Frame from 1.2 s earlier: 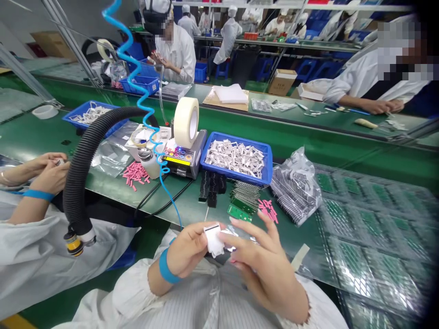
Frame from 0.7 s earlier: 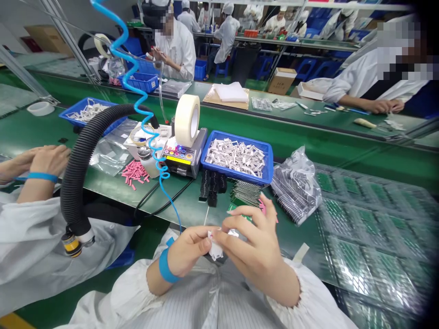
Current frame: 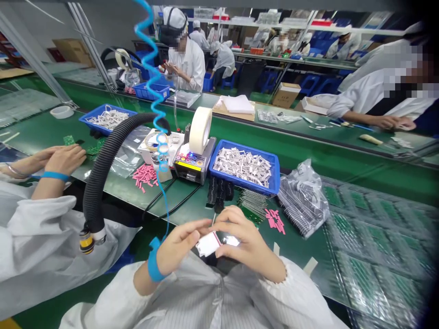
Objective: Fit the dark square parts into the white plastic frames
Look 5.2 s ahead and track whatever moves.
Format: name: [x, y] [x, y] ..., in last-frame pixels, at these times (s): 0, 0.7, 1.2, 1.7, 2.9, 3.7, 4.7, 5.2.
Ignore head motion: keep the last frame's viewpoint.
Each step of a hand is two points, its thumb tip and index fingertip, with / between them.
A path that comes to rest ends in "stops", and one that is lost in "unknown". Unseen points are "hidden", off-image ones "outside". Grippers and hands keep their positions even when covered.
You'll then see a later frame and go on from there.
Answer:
white plastic frame with dark square insert: [207, 244] [148, 234] [107, 247] [167, 221] [188, 223] [205, 241] hidden hidden
green circuit board: [252, 218] [252, 218] [252, 218] [252, 218] [252, 218] [246, 222] [211, 254] [214, 248]
left hand: [202, 236]/[215, 226] [142, 239]/[145, 229] [103, 250]/[105, 239] [164, 221]/[167, 214] [188, 228]/[192, 219] [200, 232]/[208, 230] [205, 242]/[220, 252] [207, 239]/[218, 243]
right hand: [214, 255]/[206, 232] [172, 208]/[178, 200] [196, 173]/[193, 175] [168, 237]/[172, 242] [182, 258]/[185, 225] [254, 229]/[253, 225] [218, 226]/[216, 230] [214, 221]/[209, 218]

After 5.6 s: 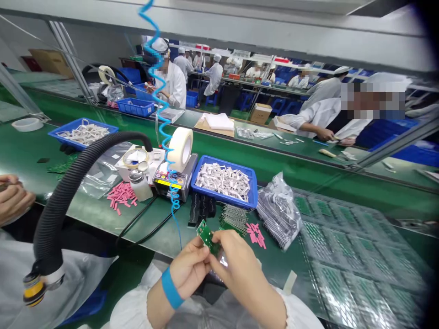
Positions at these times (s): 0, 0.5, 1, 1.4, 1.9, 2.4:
green circuit board: [207, 237] [257, 163] [265, 172] [265, 172] hidden hidden
white plastic frame: hidden hidden hidden [240, 184] [205, 276] [147, 273]
left hand: [211, 246]/[214, 234] [176, 229]/[179, 227] [189, 234]/[191, 233] [189, 243]/[191, 242] [199, 285]/[205, 286] [139, 277]/[156, 248]
right hand: [211, 248]/[212, 247] [255, 163]/[257, 163] [236, 179]/[232, 175] [240, 189]/[240, 187] [208, 289]/[204, 273] [202, 226]/[204, 225]

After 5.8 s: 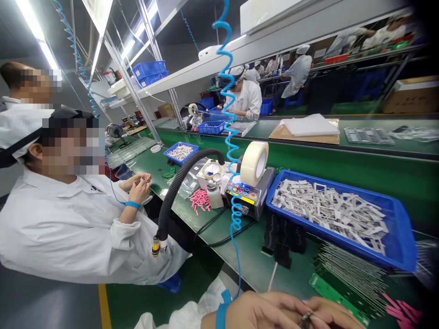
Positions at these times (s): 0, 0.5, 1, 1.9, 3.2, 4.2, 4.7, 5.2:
white plastic frame: hidden hidden [286, 306] outside outside [254, 275] [278, 313] [274, 309]
dark square part: hidden hidden [298, 298] hidden outside [267, 273] [300, 314] [312, 317]

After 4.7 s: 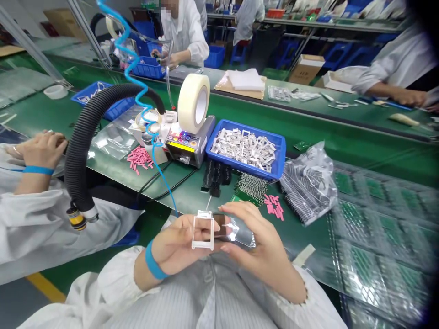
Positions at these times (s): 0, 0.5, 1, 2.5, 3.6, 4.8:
white plastic frame: [203, 231] [201, 229] [215, 234] [220, 245] [181, 235] [210, 222]
dark square part: [219, 225] [228, 222] [215, 235] [221, 244] [181, 235] hidden
white backing sheet: hidden hidden hidden [236, 231] [199, 226] [209, 219]
left hand: [196, 230]/[218, 230] [197, 230]/[218, 219] [209, 235]/[227, 235] [214, 249]/[232, 240] [174, 235]/[195, 226] [209, 221]/[213, 219]
right hand: [219, 243]/[220, 211] [235, 223]/[234, 214] [223, 241]/[220, 224] [239, 227]/[240, 210] [218, 220]/[213, 210] [221, 228]/[218, 211]

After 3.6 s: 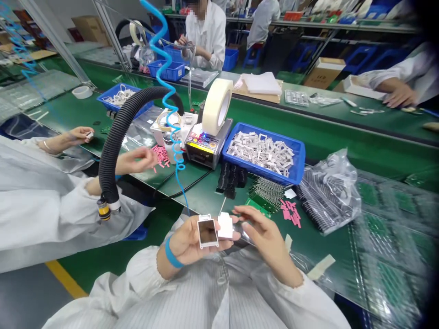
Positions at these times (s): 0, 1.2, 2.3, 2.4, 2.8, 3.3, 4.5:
white plastic frame: [208, 232] [231, 223] [230, 228] [227, 228] [213, 215] [213, 225] [167, 214]
dark square part: [208, 232] hidden hidden hidden hidden hidden [168, 216]
white backing sheet: [225, 226] [229, 220] [230, 226] [228, 226] [212, 214] hidden hidden
left hand: [202, 232]/[220, 225] [229, 222]/[233, 220] [226, 229]/[238, 221] [225, 230]/[236, 223] [212, 219]/[218, 208] [202, 232]/[219, 223] [164, 215]/[170, 207]
right hand: [238, 222]/[232, 212] [243, 230]/[238, 213] [251, 232]/[242, 236] [244, 231]/[235, 236] [219, 239]/[223, 215] [215, 231]/[213, 225] [208, 153]/[206, 155]

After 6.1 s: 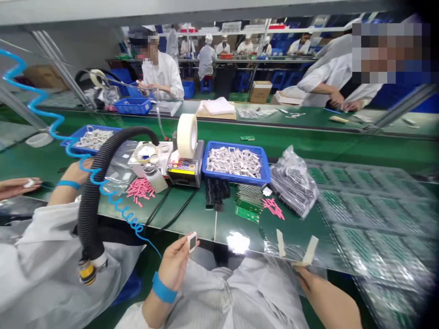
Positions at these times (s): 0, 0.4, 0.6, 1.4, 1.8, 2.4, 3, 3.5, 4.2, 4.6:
white plastic frame: [192, 242] [186, 242] [185, 243] [174, 247] [170, 246] [169, 247] [178, 247] [193, 246] [165, 256] [166, 240]
dark square part: [193, 243] [187, 243] [186, 244] [174, 247] [170, 246] [169, 248] [178, 248] [193, 246] [165, 256] [167, 240]
clear plastic film with tape strips: [295, 259] [294, 256] [293, 255] hidden hidden [290, 247] [292, 261] [290, 258] hidden hidden
left hand: [190, 241]/[192, 233] [184, 243]/[187, 234] [183, 244]/[185, 235] [170, 248]/[175, 239] [165, 245]/[170, 238] [165, 247]/[168, 238] [175, 246]/[177, 238] [191, 243]/[193, 236] [158, 255]/[162, 249] [160, 238]/[166, 235]

